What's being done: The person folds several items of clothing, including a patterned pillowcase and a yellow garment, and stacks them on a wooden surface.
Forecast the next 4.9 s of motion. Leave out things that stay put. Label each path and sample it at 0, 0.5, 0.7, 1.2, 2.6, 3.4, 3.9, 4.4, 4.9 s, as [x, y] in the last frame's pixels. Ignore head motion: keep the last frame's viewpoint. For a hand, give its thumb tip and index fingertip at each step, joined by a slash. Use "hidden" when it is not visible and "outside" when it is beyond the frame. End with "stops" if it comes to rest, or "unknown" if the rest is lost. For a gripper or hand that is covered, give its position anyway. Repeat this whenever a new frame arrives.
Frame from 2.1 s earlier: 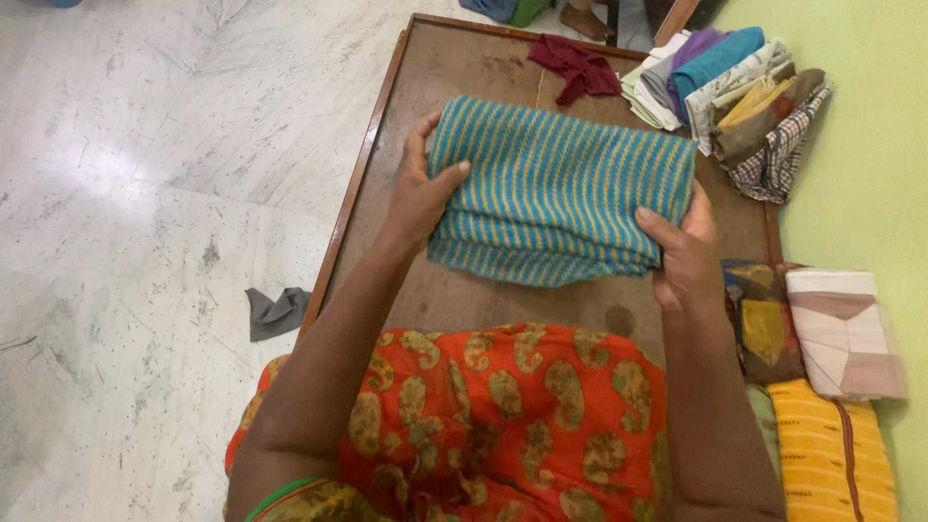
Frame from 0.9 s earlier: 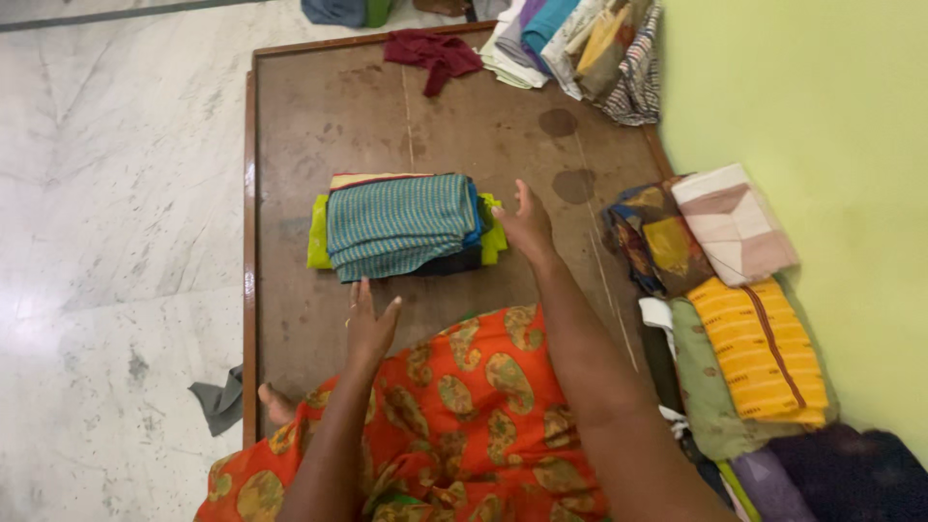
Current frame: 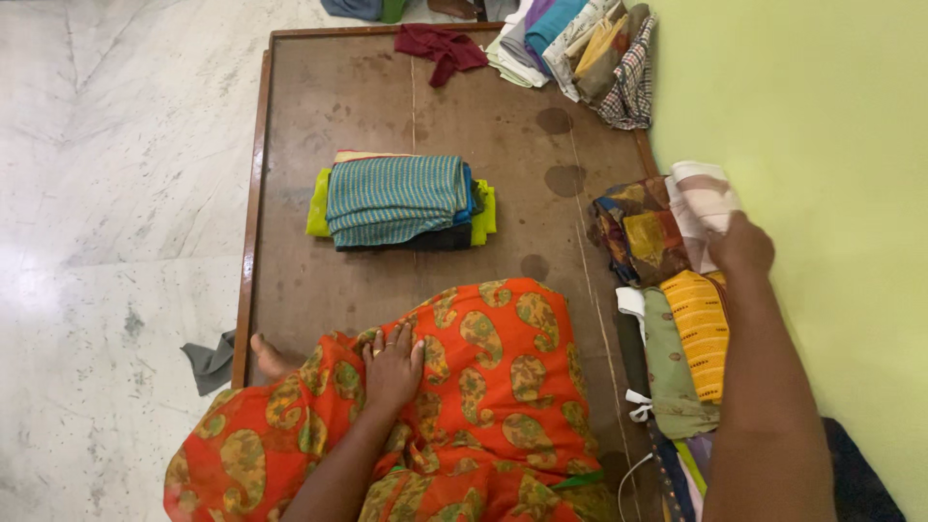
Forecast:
pink and cream geometric pillowcase: [705, 206] [628, 221] [550, 287] [464, 369] [471, 362] [337, 418] [356, 412] [378, 397] [381, 395]
left hand: [419, 343]/[404, 325] [430, 333]/[416, 315] [418, 327]/[432, 308] [430, 365]/[443, 359] [390, 352]/[386, 338] [140, 495]/[152, 474] [324, 429]/[304, 389] [302, 422]/[260, 385] [213, 422]/[179, 405]
right hand: [707, 230]/[732, 224] [721, 263]/[703, 235] [706, 310]/[669, 273] [469, 421]/[486, 355] [485, 384]/[511, 335] [411, 425]/[397, 392] [403, 378]/[404, 342] [459, 358]/[473, 309] [530, 303]/[536, 276]

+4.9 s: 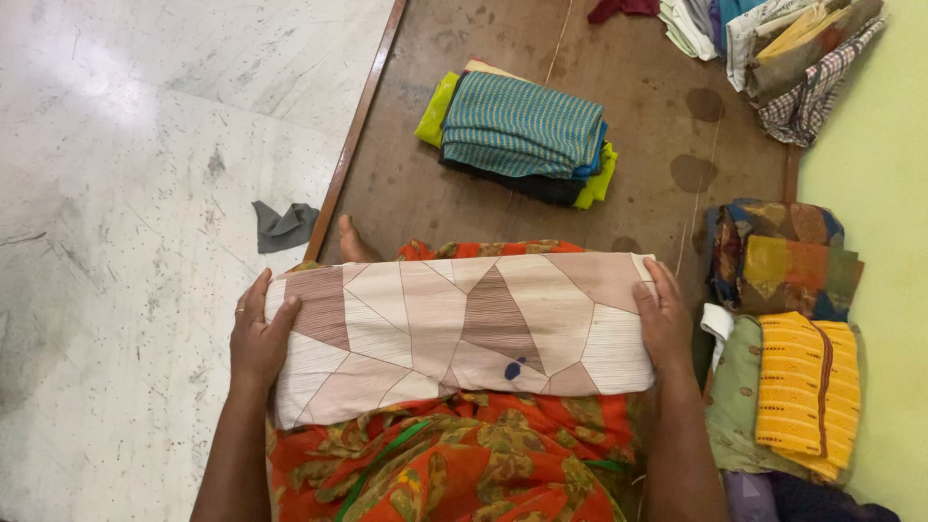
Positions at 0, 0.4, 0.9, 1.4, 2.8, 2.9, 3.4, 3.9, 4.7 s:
left hand: [298, 298]/[266, 271] [246, 319]/[280, 304] [245, 308]/[210, 282] [461, 326]/[455, 284] [258, 315]/[249, 290] [259, 341]/[250, 316] [276, 385]/[244, 345] [214, 358]/[223, 333] [221, 289]/[213, 261]
right hand: [632, 285]/[645, 260] [677, 304]/[644, 292] [715, 306]/[733, 276] [470, 329]/[484, 280] [676, 320]/[649, 315] [668, 327]/[641, 331] [670, 348]/[690, 317] [718, 321]/[718, 303] [702, 292]/[701, 280]

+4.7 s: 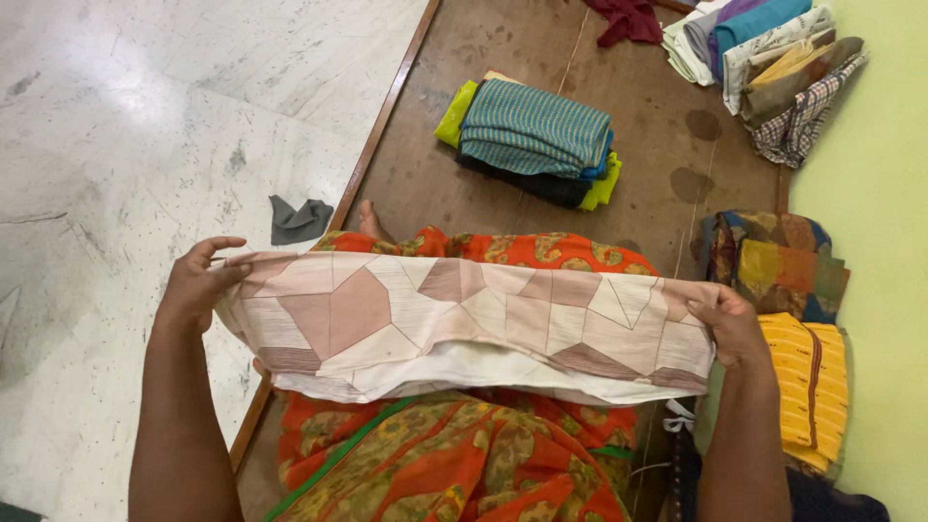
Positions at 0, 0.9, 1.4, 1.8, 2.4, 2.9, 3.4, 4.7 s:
pink and cream geometric pillowcase: [470, 325] [465, 328] [467, 334] [465, 334] [460, 333] [452, 332] [455, 336] [465, 341]
left hand: [246, 269]/[241, 243] [449, 316]/[445, 275] [358, 325]/[319, 279] [286, 316]/[267, 296] [253, 339]/[252, 337] [183, 341]/[184, 356] [220, 374]/[203, 375] [327, 311]/[292, 281]
right hand: [693, 304]/[693, 293] [457, 335]/[469, 284] [593, 313]/[619, 281] [671, 318]/[649, 302] [683, 331]/[678, 331] [698, 336]/[694, 334] [690, 341]/[688, 341] [609, 307]/[630, 279]

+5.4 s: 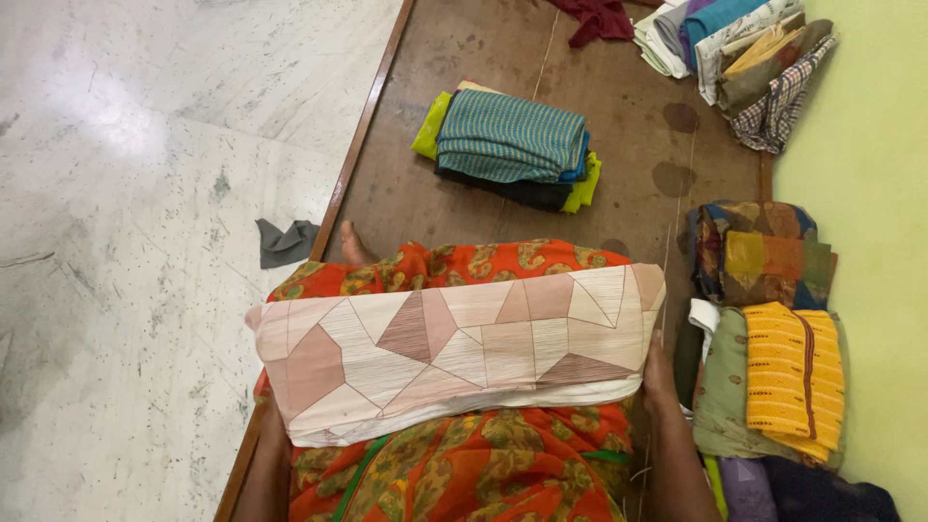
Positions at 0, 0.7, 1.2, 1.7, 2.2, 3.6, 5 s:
left hand: [263, 378]/[284, 372] [424, 339]/[415, 299] [329, 318]/[296, 287] [263, 317]/[254, 299] [236, 358]/[223, 348] [475, 353]/[461, 309] [293, 299]/[270, 278]
right hand: [660, 328]/[642, 325] [451, 351]/[455, 302] [575, 293]/[600, 260] [648, 289]/[649, 272] [663, 323]/[643, 324] [613, 325]/[652, 293] [613, 280]/[633, 253]

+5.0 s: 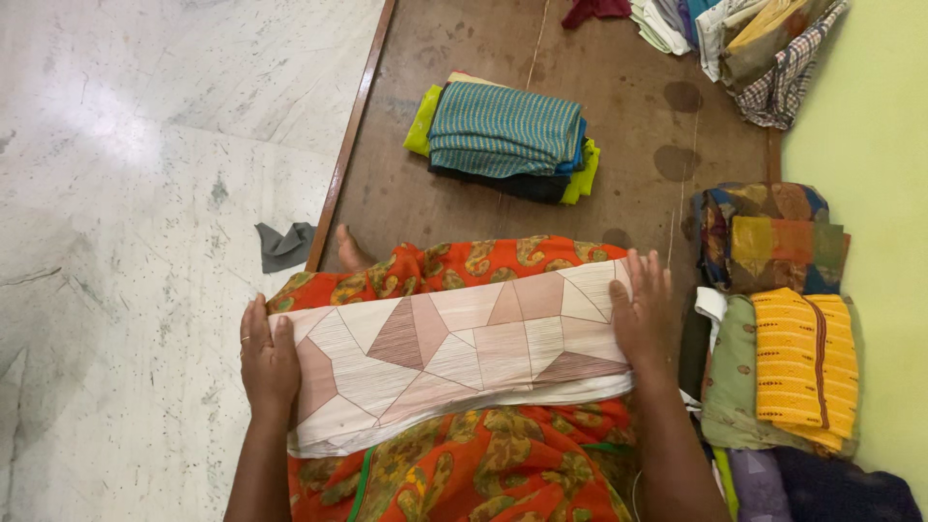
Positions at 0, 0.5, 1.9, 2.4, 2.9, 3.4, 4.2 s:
left hand: [283, 318]/[260, 297] [252, 351]/[247, 329] [318, 348]/[279, 316] [255, 349]/[245, 327] [248, 407]/[275, 394] [407, 345]/[393, 303] [301, 334]/[270, 302]
right hand: [612, 282]/[633, 253] [661, 319]/[638, 319] [589, 312]/[616, 273] [653, 299]/[650, 282] [676, 328]/[663, 321] [435, 347]/[450, 286] [604, 284]/[623, 252]

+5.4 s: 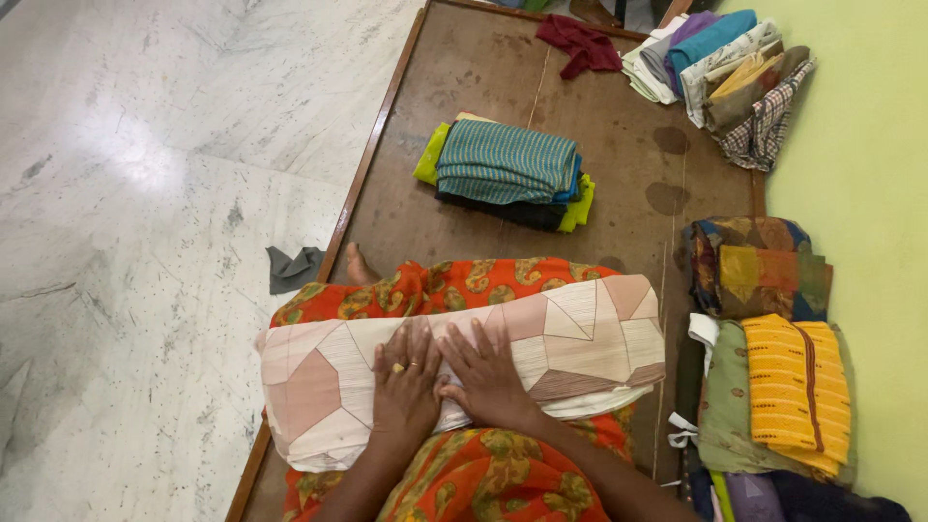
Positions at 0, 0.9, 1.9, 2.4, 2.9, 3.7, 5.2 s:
pink and cream geometric pillowcase: [463, 368] [452, 375] [466, 370] [467, 370] [469, 370] [454, 315] [459, 345]
left hand: [445, 376]/[437, 338] [287, 360]/[249, 343] [425, 367]/[414, 330] [349, 331]/[324, 303] [275, 337]/[275, 323] [177, 339]/[174, 331] [420, 347]/[410, 310]
right hand: [443, 389]/[448, 332] [611, 325]/[638, 292] [460, 355]/[478, 298] [547, 313]/[566, 277] [643, 275]/[629, 268] [722, 261]/[715, 259] [456, 336]/[464, 290]

